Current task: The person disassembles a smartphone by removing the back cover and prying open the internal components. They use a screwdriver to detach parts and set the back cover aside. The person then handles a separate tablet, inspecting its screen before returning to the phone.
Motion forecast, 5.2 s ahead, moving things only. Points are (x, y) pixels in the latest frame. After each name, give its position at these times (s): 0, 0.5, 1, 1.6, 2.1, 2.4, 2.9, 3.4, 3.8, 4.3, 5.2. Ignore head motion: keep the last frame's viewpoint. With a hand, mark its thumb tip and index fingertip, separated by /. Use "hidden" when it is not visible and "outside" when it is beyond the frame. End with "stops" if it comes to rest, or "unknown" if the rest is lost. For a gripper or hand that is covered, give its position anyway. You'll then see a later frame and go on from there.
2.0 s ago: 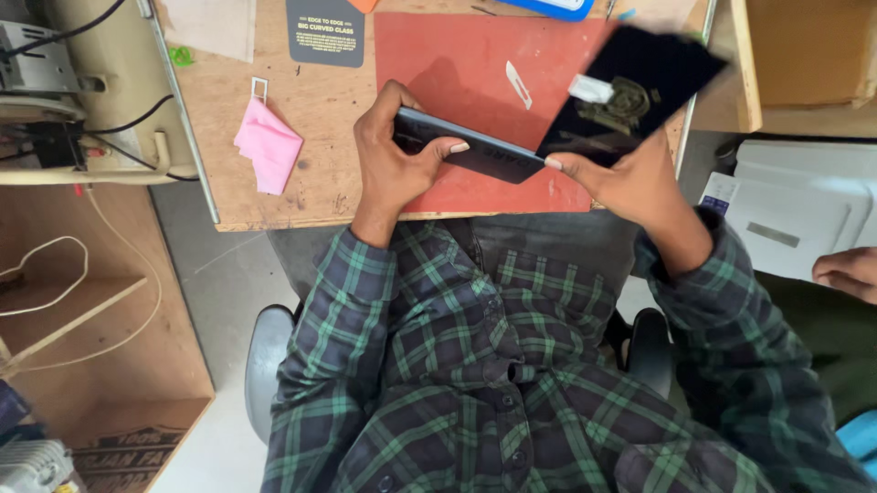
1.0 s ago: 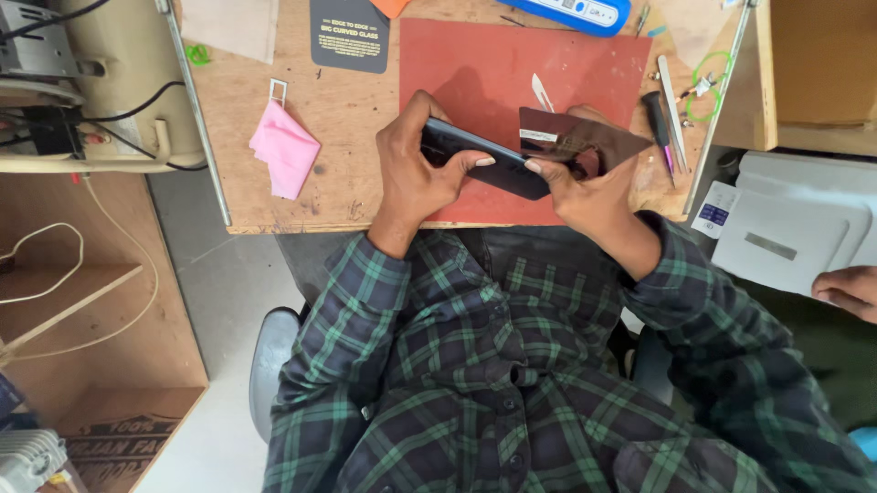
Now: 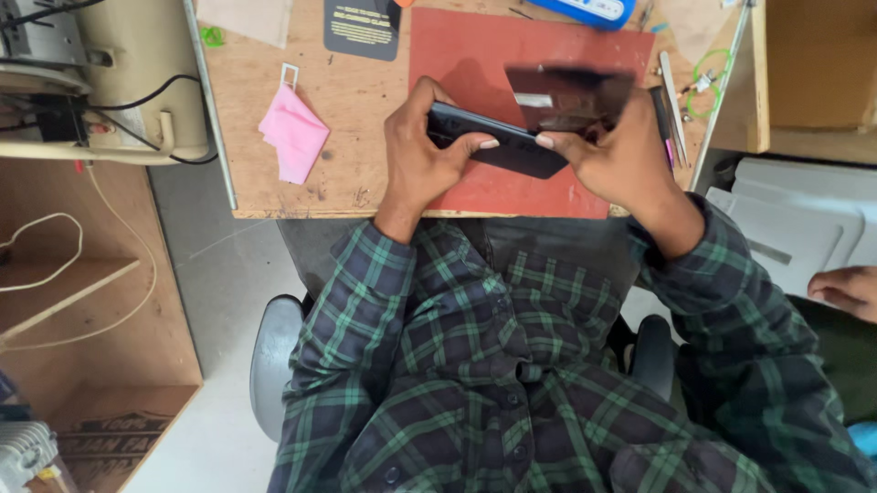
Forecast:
smartphone: (496, 141) (499, 143) (485, 136) (481, 132) (492, 127) (486, 121) (489, 124) (487, 122) (490, 130) (496, 142) (499, 144)
phone back cover: (496, 145) (498, 148) (485, 140) (481, 135) (492, 130) (485, 124) (489, 127) (487, 122) (490, 130) (496, 145) (499, 148)
black plastic card with gold print: (569, 100) (655, 96) (620, 204) (658, 119) (661, 131) (653, 129) (621, 145) (619, 134) (607, 146) (618, 131) (535, 140)
left hand: (497, 138)/(446, 117) (503, 141)/(453, 108) (530, 174)/(538, 138) (542, 167)/(552, 134) (551, 162)/(558, 126) (548, 156)/(551, 130) (544, 162)/(549, 132) (522, 166)/(550, 119) (518, 177)/(550, 111) (537, 169)/(551, 136) (467, 140)/(466, 121)
right hand: (542, 139)/(560, 115) (578, 157)/(592, 144) (563, 159)/(578, 160) (575, 164)/(591, 153) (574, 162)/(590, 161) (569, 160)/(586, 160) (559, 176)/(584, 153) (547, 178)/(568, 157) (546, 190)/(561, 179) (565, 169)/(569, 169) (537, 150)/(549, 140)

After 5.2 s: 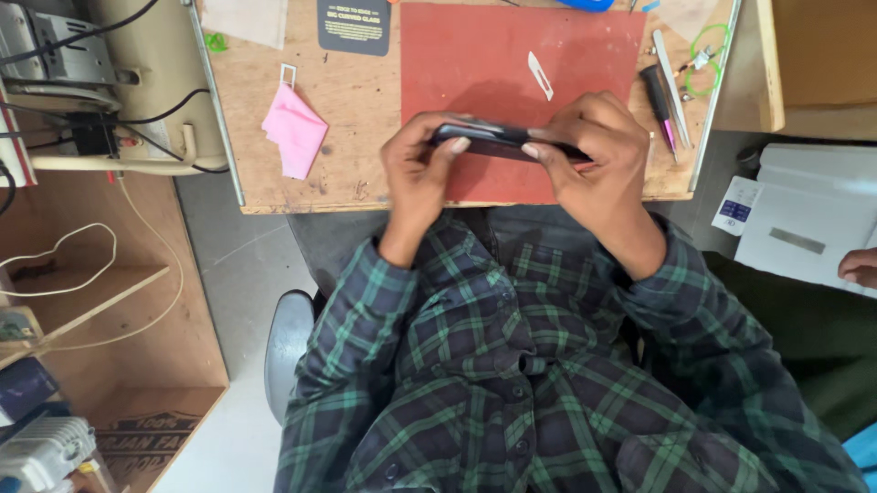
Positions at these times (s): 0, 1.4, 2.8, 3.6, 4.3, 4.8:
smartphone: (493, 141) (492, 146) (507, 157) (482, 128) (473, 130) (440, 107)
phone back cover: (493, 145) (496, 151) (507, 161) (482, 128) (473, 130) (440, 107)
black plastic card with gold print: (528, 136) (567, 50) (562, 118) (630, 13) (487, 54) (521, 136)
left hand: (463, 139)/(461, 120) (491, 140)/(476, 110) (542, 154)/(552, 105) (487, 140)/(517, 80) (444, 90)/(476, 79) (360, 79)/(398, 37)
right hand: (530, 145)/(541, 135) (508, 124)/(528, 117) (515, 120)/(533, 114) (612, 69)/(633, 26) (541, 113)/(524, 18) (524, 190)/(539, 89)

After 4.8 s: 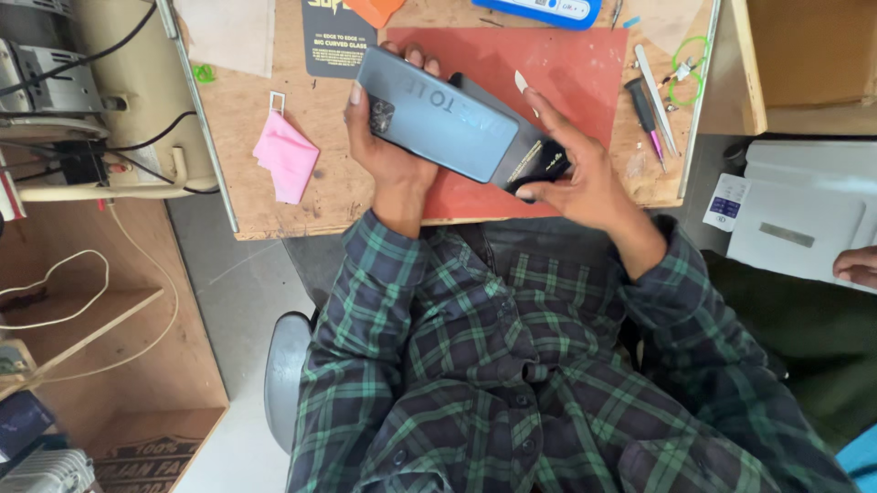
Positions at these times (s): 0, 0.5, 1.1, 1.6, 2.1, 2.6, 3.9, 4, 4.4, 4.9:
black plastic card with gold print: (518, 144) (521, 147) (525, 141) (514, 156) (521, 160) (529, 155) (522, 157) (516, 160) stops
left hand: (354, 92)/(392, 48) (366, 91)/(396, 51) (383, 84)/(395, 51) (403, 85)/(411, 38) (402, 92)/(402, 45) (388, 98)/(382, 52) (400, 97)/(396, 54) (408, 94)/(407, 50) (411, 91)/(418, 49) (416, 100)/(411, 56)
right hand: (522, 197)/(535, 97) (511, 178)/(530, 114) (508, 182)/(534, 106) (491, 193)/(528, 100) (492, 190)/(560, 118) (499, 188)/(575, 125) (491, 188)/(563, 117) (487, 192)/(545, 104) (493, 207)/(537, 111) (485, 191)/(558, 128)

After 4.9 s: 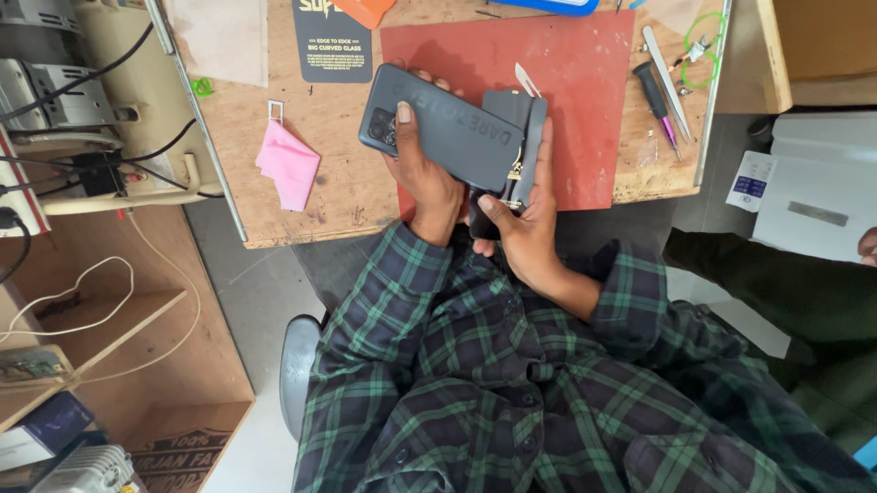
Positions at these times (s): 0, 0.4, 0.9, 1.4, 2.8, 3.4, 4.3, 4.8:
smartphone: (443, 129) (456, 130) (518, 107) (506, 125) (526, 107) (535, 108) (525, 103) (517, 137)
phone back cover: (443, 129) (456, 130) (518, 107) (497, 143) (523, 140) (513, 134) (514, 134) (507, 171)
black plastic card with gold print: (515, 167) (512, 169) (586, 84) (536, 133) (537, 134) (533, 143) (548, 136) (591, 127)
left hand: (406, 108)/(400, 65) (415, 113)/(398, 71) (495, 139)/(475, 89) (473, 118)/(475, 109) (523, 138)/(500, 115) (528, 140)/(499, 123) (521, 146)/(501, 125) (477, 177)/(493, 154)
right hand: (482, 194)/(554, 125) (494, 191)/(560, 100) (587, 137)/(610, 60) (561, 130)/(585, 135) (543, 139)/(551, 138) (548, 145)/(551, 139) (542, 134)/(546, 127) (572, 157)/(559, 150)

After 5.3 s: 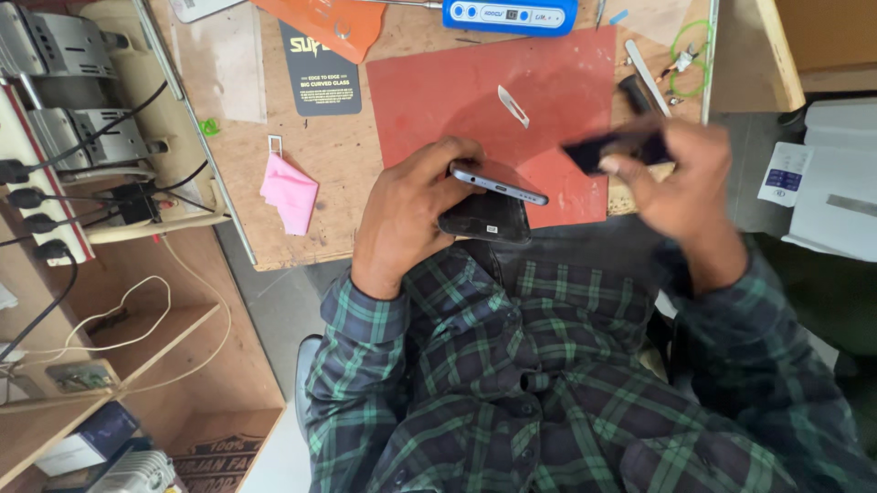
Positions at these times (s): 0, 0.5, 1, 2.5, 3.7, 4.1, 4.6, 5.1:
smartphone: (499, 186) (506, 178) (515, 197) (508, 173) (503, 178) (500, 176) (534, 179) (533, 168)
phone back cover: (486, 218) (511, 218) (502, 213) (468, 206) (475, 201) (484, 204) (491, 186) (476, 187)
black plastic card with gold print: (617, 148) (545, 116) stops
left hand: (467, 219)/(474, 192) (483, 214)/(479, 199) (465, 196)/(416, 147) (444, 172)/(446, 181) (478, 171)/(450, 136) (467, 147)/(467, 120) (495, 166)/(482, 139) (489, 166)/(479, 141)
right hand: (600, 153)/(616, 135) (556, 193)/(536, 92) (541, 220)/(529, 192) (530, 202)/(527, 173) (519, 203)/(511, 159) (517, 197)/(515, 161) (527, 192)/(531, 162) (532, 195)/(530, 165)

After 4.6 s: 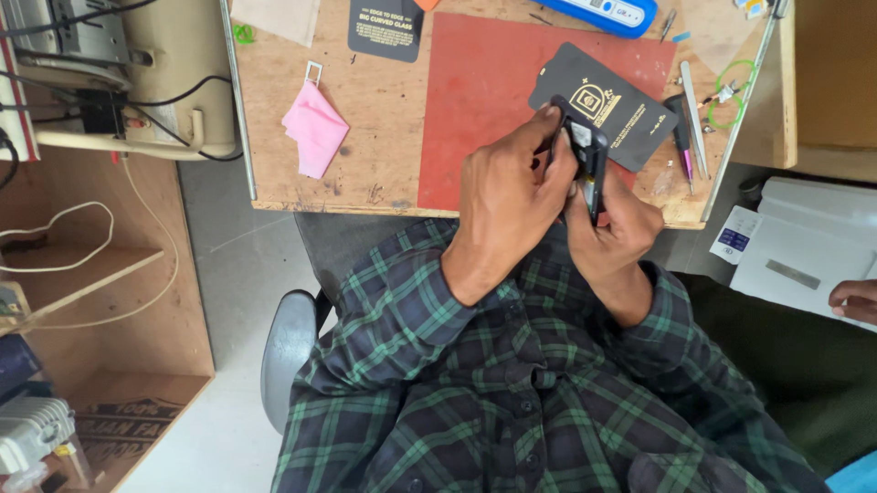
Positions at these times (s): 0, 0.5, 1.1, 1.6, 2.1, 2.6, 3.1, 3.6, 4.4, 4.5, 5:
smartphone: (591, 164) (591, 154) (593, 161) (595, 162) (598, 161) (592, 167) (597, 167) (598, 169) (553, 159) (547, 157) (546, 171)
phone back cover: (562, 157) (549, 154) (546, 159) (532, 168) (532, 187) (524, 185) (518, 185) (514, 186) (322, 106) stops
left hand: (566, 139)/(555, 109) (564, 137)/(555, 109) (560, 136)/(547, 144) (551, 130)/(533, 155) (538, 134)/(532, 153) (527, 126)/(506, 164) (511, 130)/(500, 157) (502, 122)/(493, 144) (314, 44)/outside (430, 91)/(418, 58) (527, 122)/(528, 105)
right hand: (578, 177)/(595, 146) (580, 182)/(591, 150) (589, 181)/(592, 164) (596, 174)/(601, 162) (598, 170)/(604, 163) (595, 173)/(599, 155) (602, 170)/(611, 148) (611, 183)/(618, 159) (576, 162)/(566, 140) (561, 163)/(554, 140) (548, 169)/(541, 147)

